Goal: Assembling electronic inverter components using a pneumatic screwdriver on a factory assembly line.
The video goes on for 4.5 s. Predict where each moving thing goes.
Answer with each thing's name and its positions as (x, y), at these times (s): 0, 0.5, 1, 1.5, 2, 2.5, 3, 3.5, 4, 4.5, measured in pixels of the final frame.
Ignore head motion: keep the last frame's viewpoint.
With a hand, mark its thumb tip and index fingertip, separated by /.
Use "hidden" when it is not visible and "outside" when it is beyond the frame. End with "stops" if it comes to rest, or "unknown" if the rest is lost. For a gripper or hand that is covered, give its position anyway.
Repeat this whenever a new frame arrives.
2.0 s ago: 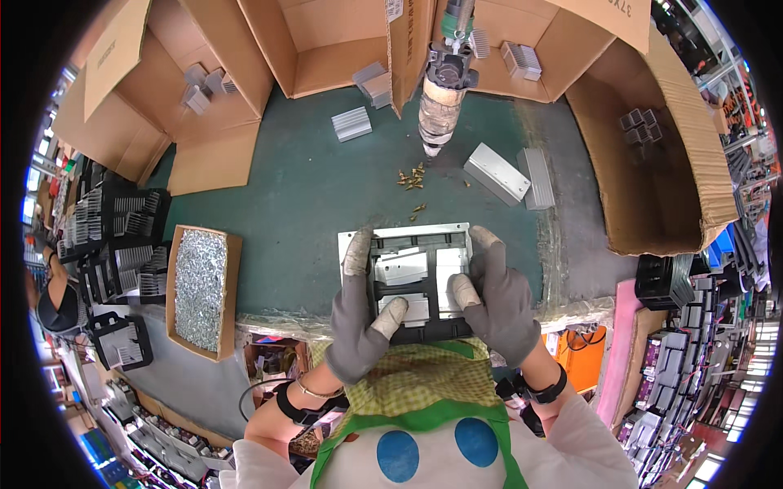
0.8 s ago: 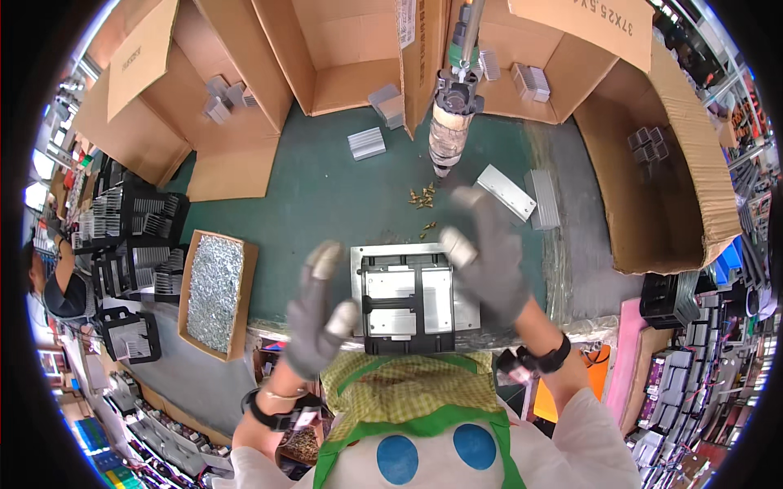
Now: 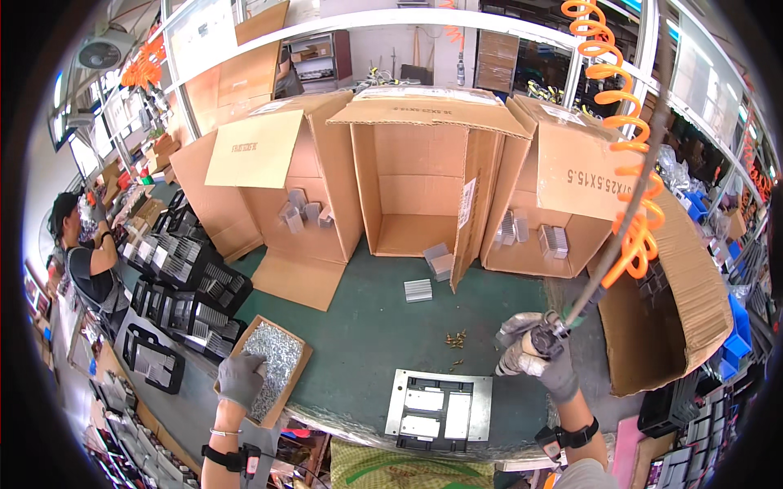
pneumatic screwdriver: (536, 341) (557, 373) (584, 398) (556, 393) (557, 396) (557, 399) (550, 412) (548, 420) (542, 427) (538, 410)
left hand: (267, 367)/(267, 364) (450, 430)/(466, 420) (358, 389)/(359, 383) (268, 373)/(269, 367) (271, 372)/(270, 369) (345, 394)/(345, 385) (446, 431)/(454, 418) (442, 432)/(446, 419) (444, 436)/(445, 424) (442, 443)/(442, 406)
right hand: (514, 357)/(521, 317) (559, 354)/(541, 338) (592, 414)/(587, 349) (561, 399)/(549, 356) (571, 404)/(563, 361) (570, 403)/(563, 353) (556, 419)/(550, 366) (544, 444)/(554, 374) (539, 435)/(523, 395) (531, 435)/(536, 365)

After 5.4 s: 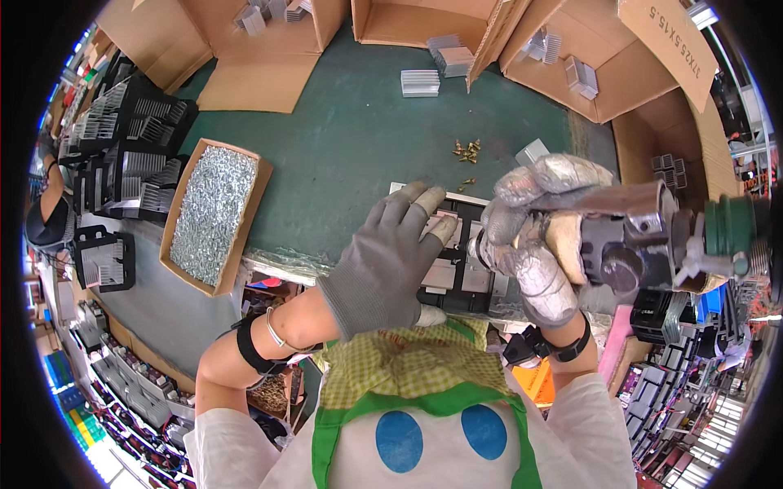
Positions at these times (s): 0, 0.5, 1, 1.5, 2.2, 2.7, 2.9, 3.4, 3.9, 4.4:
pneumatic screwdriver: (587, 244) (625, 255) (652, 278) (652, 294) (615, 213) (586, 175) (624, 217) (643, 265) (645, 298) (639, 297)
black plastic frame with heat sinks: (450, 257) (460, 255) (470, 256) (470, 256) (461, 257) (462, 258) (462, 257) (470, 257) stops
left hand: (431, 299)/(443, 221) (437, 313)/(452, 221) (470, 273)/(476, 244) (476, 284)/(479, 260) (456, 320)/(449, 216) (462, 318)/(450, 217) (462, 317)/(452, 216) (461, 276)/(469, 238) (475, 280)/(471, 257) (453, 284)/(454, 265)
right hand: (487, 256)/(515, 166) (591, 264)/(592, 171) (682, 320)/(700, 194) (688, 331)/(711, 213) (623, 218)/(569, 162) (602, 172)/(551, 124) (630, 211)/(588, 144) (642, 314)/(655, 189) (643, 374)/(697, 240) (652, 362)/(694, 234)

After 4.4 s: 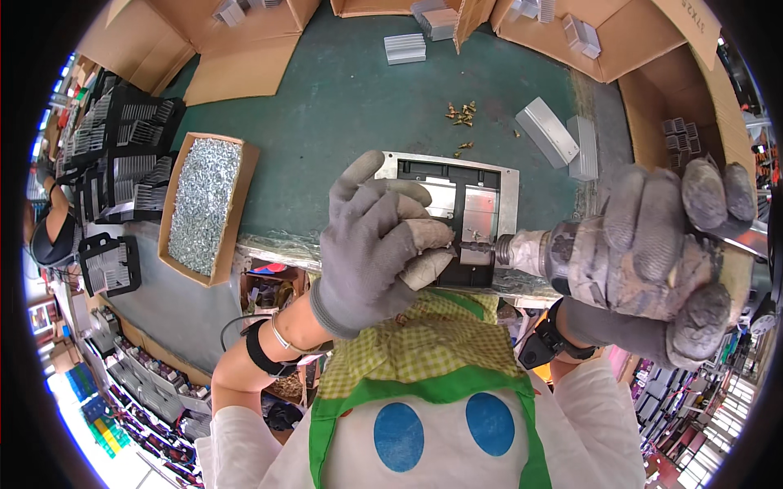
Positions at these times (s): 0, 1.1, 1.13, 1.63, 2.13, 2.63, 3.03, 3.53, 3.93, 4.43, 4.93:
pneumatic screwdriver: (661, 271) (613, 221) (614, 221) (612, 211) (661, 276) (656, 293) (616, 294) (632, 251) (659, 274) (652, 294) (577, 122)
left hand: (447, 257)/(445, 235) (438, 293)/(433, 186) (443, 295)/(434, 186) (434, 285)/(430, 196) (465, 259)/(465, 236) (466, 276)/(470, 252) (457, 295)/(443, 190) (457, 296)/(440, 194) (473, 269)/(468, 228) (463, 268)/(467, 244) (422, 216)/(396, 146)
right hand: (675, 356)/(725, 190) (527, 211)/(491, 193) (532, 207)/(493, 193) (612, 226)/(576, 90) (681, 347)/(721, 169) (650, 379)/(712, 248) (621, 340)/(633, 199) (620, 292)/(642, 148) (675, 341)/(716, 181) (668, 394)/(725, 234) (546, 136)/(537, 71)

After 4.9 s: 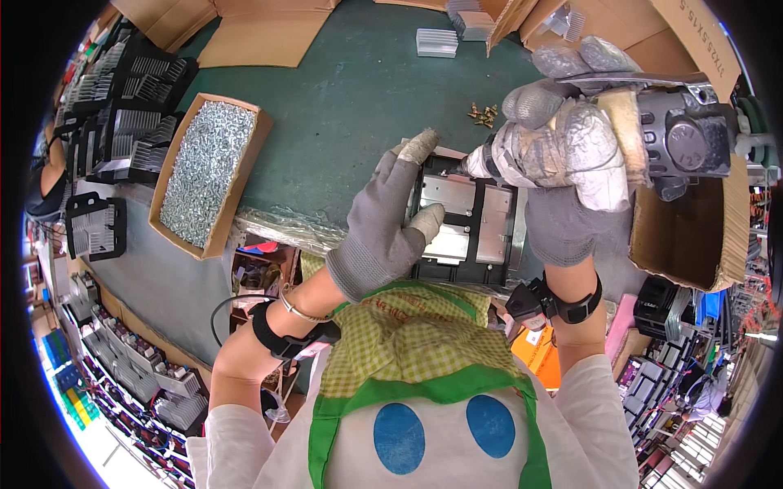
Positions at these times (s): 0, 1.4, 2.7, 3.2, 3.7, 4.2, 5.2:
pneumatic screwdriver: (606, 141) (681, 314) (589, 318) (608, 318) (604, 331) (614, 331) (564, 282)
black plastic frame with heat sinks: (459, 222) (480, 220) (464, 218) (464, 219) (465, 219) (465, 218) (459, 210)
left hand: (442, 208)/(424, 135) (485, 267)/(480, 247) (436, 287)/(436, 217) (432, 285)/(438, 219) (438, 283)/(435, 214) (439, 276)/(428, 212) (441, 277)/(433, 211)
right hand: (579, 148)/(574, 88) (661, 392)/(733, 248) (622, 355)/(661, 181) (612, 346)/(644, 230) (593, 356)/(633, 254) (626, 333)/(640, 222) (554, 291)/(519, 213)

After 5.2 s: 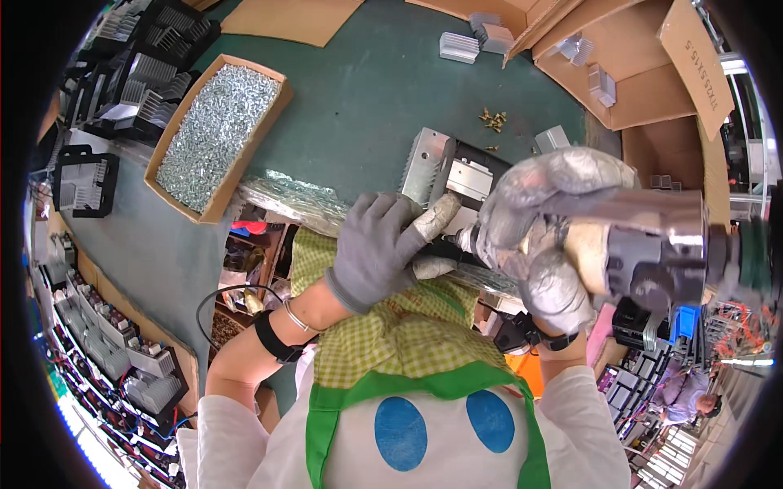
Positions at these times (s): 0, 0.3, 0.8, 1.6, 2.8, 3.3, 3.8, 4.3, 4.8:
pneumatic screwdriver: (587, 251) (573, 264) (657, 211) (629, 75) (629, 75) (629, 75) (601, 46) hidden (751, 140)
black plastic frame with heat sinks: (469, 202) (475, 200) (480, 205) (205, 122) (436, 259) (473, 268) stops
long aluminum heat sink: (553, 139) (553, 139) (553, 139) (553, 139) (571, 173) (531, 201) stops
brass screw: hidden hidden hidden hidden hidden hidden hidden (497, 115) (491, 160)
left hand: (445, 265)/(450, 197) (448, 269)/(459, 200) (435, 254)/(446, 212) (176, 172)/(190, 173) (406, 287)/(427, 282) (462, 239)/(482, 226) (465, 114)/(476, 110) (511, 126)/(508, 121) (506, 189)/(493, 160)
right hand: (565, 272)/(536, 201) (557, 263)/(525, 204) (581, 214)/(569, 168) (613, 183)/(644, 166) (555, 186)/(553, 166) (547, 102)/(564, 83) (519, 49)/(526, 49) (627, 103)/(614, 66) (654, 188)/(648, 123)

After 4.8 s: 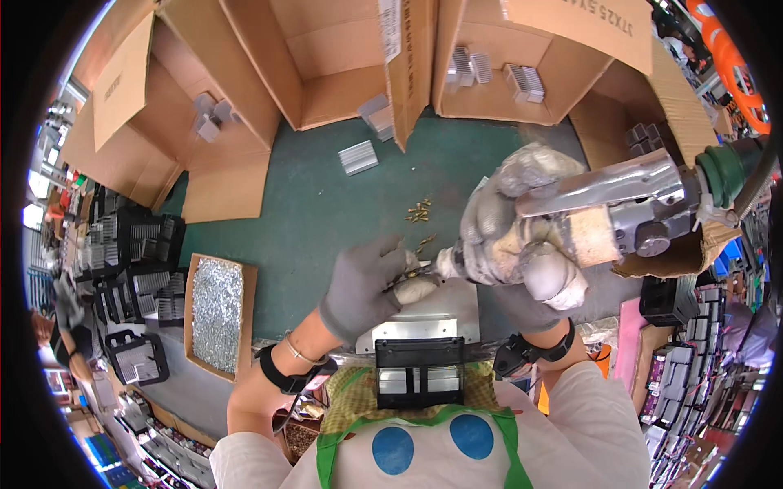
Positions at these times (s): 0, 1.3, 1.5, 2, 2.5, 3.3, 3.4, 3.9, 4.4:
pneumatic screwdriver: (575, 235) (614, 346) (606, 352) (514, 389) (538, 400) (683, 296) (672, 304) (669, 378) (679, 372)
black plastic frame with heat sinks: (420, 372) (436, 374) (430, 366) (430, 362) (416, 374) (421, 365) stops
brass screw: (407, 274) (481, 368) (469, 367) (437, 349) hidden hidden hidden hidden hidden
left hand: (430, 292)/(409, 273) (435, 360)/(427, 340) (437, 352)/(424, 316) (442, 349)/(424, 322) (425, 340)/(434, 306) (364, 265)/(385, 266) (360, 260)/(379, 264) (348, 260)/(344, 288) (383, 346)/(374, 290)
right hand: (525, 276)/(497, 195) (608, 411)/(635, 310) (596, 408)/(625, 306) (496, 364)/(500, 271) (401, 353)/(407, 290) (453, 246)/(517, 118) (435, 266)/(505, 129) (487, 279)/(457, 210) (442, 337)/(509, 237)

